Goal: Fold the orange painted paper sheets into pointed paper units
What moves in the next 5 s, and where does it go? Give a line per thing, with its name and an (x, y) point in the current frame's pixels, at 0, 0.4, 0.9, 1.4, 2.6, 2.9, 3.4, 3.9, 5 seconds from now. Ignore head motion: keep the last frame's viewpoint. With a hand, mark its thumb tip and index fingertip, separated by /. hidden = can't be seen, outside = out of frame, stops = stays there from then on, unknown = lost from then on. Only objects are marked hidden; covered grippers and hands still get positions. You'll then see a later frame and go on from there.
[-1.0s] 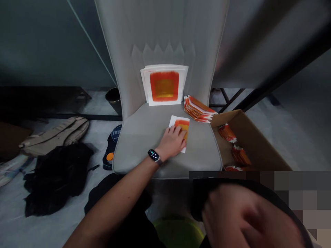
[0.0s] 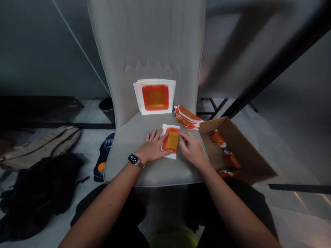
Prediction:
orange and gold painted paper sheet: (171, 141) (170, 140) (170, 140) (171, 140) (170, 141) (169, 143) (168, 149) (156, 149) (157, 151)
left hand: (173, 152)/(168, 135) (172, 152)/(168, 134) (171, 151)/(168, 134) (172, 152)/(168, 135) (172, 152)/(167, 134) (170, 151)/(166, 136) (172, 157)/(169, 139) (157, 150)/(152, 138) (149, 136)/(147, 136)
right hand: (181, 140)/(176, 133) (172, 144)/(171, 137) (171, 146)/(173, 142) (172, 145)/(174, 140) (174, 147)/(179, 138) (189, 130)/(180, 134) (192, 128)/(179, 135) (184, 129)/(179, 139) (168, 150)/(169, 142)

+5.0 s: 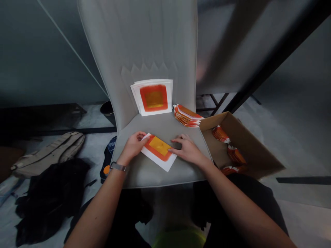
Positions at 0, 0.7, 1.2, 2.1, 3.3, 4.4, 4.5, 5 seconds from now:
left hand: (151, 137)/(148, 137) (154, 147)/(160, 140) (157, 156)/(160, 145) (159, 159)/(160, 148) (158, 159)/(160, 150) (147, 157)/(148, 149) (146, 155)/(148, 150) (157, 147)/(159, 144)
right hand: (171, 150)/(171, 142) (176, 145)/(171, 144) (170, 151)/(167, 150) (170, 154)/(166, 152) (161, 154)/(158, 152) (180, 155)/(177, 155) (179, 156)/(177, 157) (177, 151)/(175, 153)

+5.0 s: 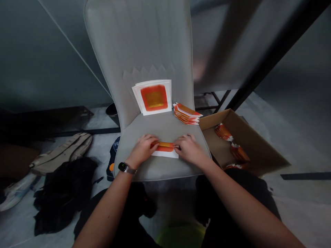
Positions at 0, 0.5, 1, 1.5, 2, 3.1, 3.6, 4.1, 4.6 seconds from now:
orange and gold painted paper sheet: (165, 149) (164, 149) (164, 150) (165, 152) (164, 149) (163, 147) (164, 142) stops
left hand: (157, 144)/(159, 141) (159, 146)/(161, 142) (158, 146)/(159, 146) (159, 153)/(161, 151) (158, 146)/(160, 144) (158, 142)/(159, 137) (162, 146)/(165, 142) (166, 158)/(166, 142) (164, 154)/(164, 141)
right hand: (175, 147)/(174, 149) (171, 145)/(170, 144) (171, 147)/(169, 148) (171, 155)/(169, 153) (171, 145)/(167, 141) (170, 144)/(166, 141) (171, 135)/(167, 133) (165, 145)/(164, 140) (169, 154)/(166, 144)

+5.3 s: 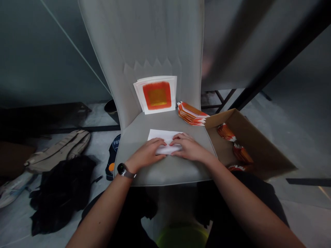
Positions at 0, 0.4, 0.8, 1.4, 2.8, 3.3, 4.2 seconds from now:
orange and gold painted paper sheet: (167, 141) (167, 138) (166, 139) (167, 139) (171, 139) (173, 141) (166, 161)
left hand: (165, 156)/(168, 146) (165, 148)/(166, 148) (168, 151)/(171, 138) (171, 154)/(172, 140) (167, 135)/(169, 132) (171, 137)/(172, 135) (170, 157)/(172, 156)
right hand: (172, 154)/(169, 146) (170, 149)/(170, 142) (173, 145)/(172, 142) (177, 153)/(172, 146) (177, 135)/(179, 128) (178, 134)/(180, 133) (173, 144)/(170, 140)

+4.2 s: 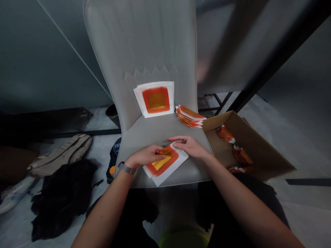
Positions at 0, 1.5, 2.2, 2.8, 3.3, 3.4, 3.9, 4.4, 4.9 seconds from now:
orange and gold painted paper sheet: (165, 163) (171, 154) (173, 151) (175, 151) (175, 150) (174, 151) (173, 153) (172, 155) (175, 152)
left hand: (169, 158)/(170, 157) (167, 155)/(170, 148) (169, 159)/(172, 151) (174, 150)/(177, 144) (172, 151)/(174, 143) (169, 151)/(170, 144) (172, 146)/(173, 141) (174, 148)/(172, 143) (175, 146)/(176, 140)
right hand: (171, 146)/(168, 142) (180, 145)/(175, 145) (180, 147)/(178, 145) (181, 139)/(185, 138) (175, 152)/(176, 140) (179, 150)/(181, 139) (182, 145)/(182, 137) (183, 146)/(181, 139) (184, 142)/(185, 142)

